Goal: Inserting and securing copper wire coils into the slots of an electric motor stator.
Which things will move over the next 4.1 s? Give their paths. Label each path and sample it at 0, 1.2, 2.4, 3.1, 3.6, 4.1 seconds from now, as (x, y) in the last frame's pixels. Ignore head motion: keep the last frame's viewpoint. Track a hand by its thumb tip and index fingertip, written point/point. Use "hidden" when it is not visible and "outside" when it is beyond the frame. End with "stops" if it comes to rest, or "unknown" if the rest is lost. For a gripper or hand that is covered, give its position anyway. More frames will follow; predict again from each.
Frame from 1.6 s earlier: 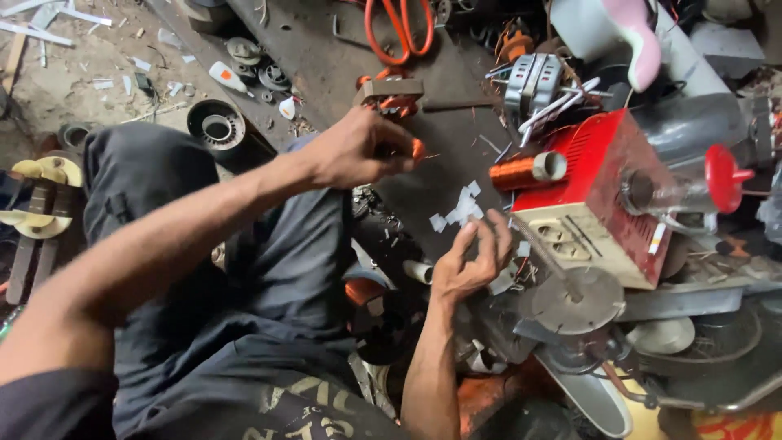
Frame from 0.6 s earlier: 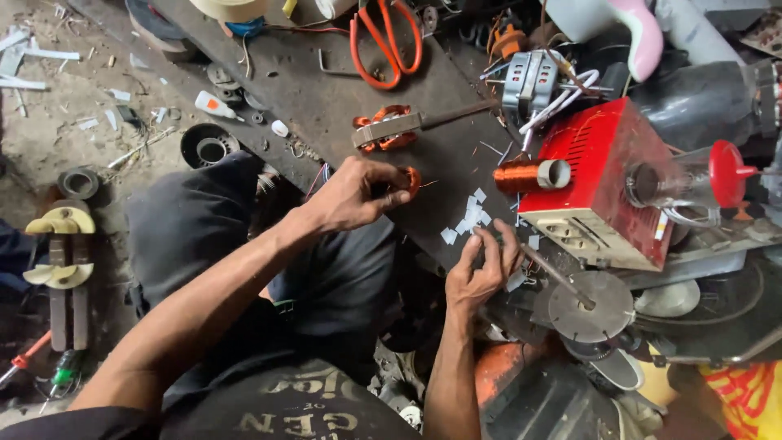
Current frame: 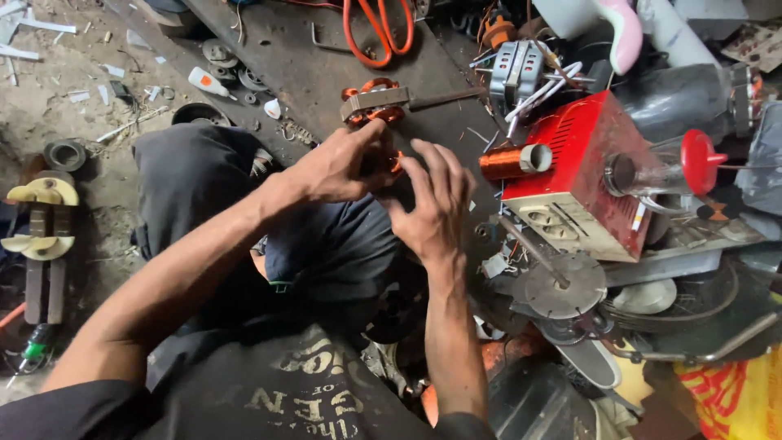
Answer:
small copper wire coil: (391, 163) (386, 168) (392, 181) (384, 184) (384, 176) (388, 179)
left hand: (395, 183)/(389, 149) (390, 173)/(395, 168) (365, 180)/(374, 190) (377, 172)/(366, 193) (377, 172)/(376, 191) (376, 171)/(380, 191)
right hand: (382, 183)/(401, 162) (386, 188)/(384, 192) (386, 197)/(391, 190) (377, 204)/(380, 198) (372, 210)/(384, 194) (370, 196)/(378, 185)

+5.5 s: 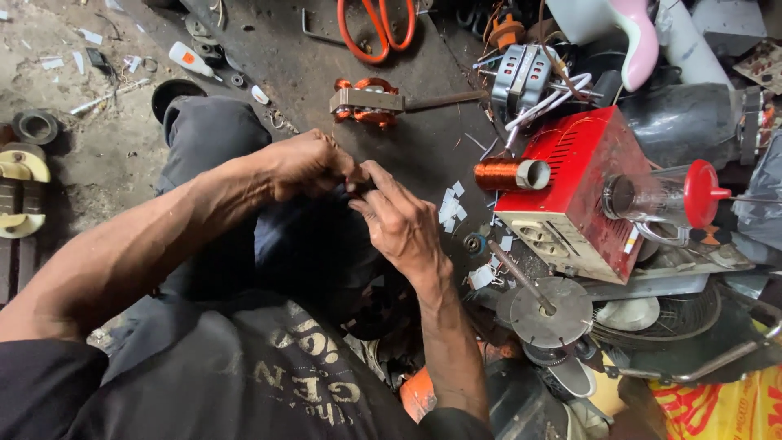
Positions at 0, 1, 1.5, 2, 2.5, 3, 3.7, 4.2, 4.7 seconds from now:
small copper wire coil: (358, 183) (369, 175) (373, 175) (366, 176) (362, 172) (381, 171) (385, 191) (379, 201) (364, 197)
left hand: (360, 179)/(342, 188) (342, 196)/(348, 189) (338, 181)/(331, 173) (333, 178)/(309, 179) (341, 184)/(331, 172) (344, 205)/(360, 192) (375, 208)/(384, 201) (372, 196)/(368, 205) (342, 167)/(358, 193)
right hand: (348, 202)/(368, 204) (365, 193)/(377, 192) (358, 199)/(377, 191) (359, 198)/(375, 192) (367, 191)/(374, 186) (377, 190)/(385, 187) (376, 208)/(382, 209) (372, 216)/(380, 215) (368, 215)/(374, 212)

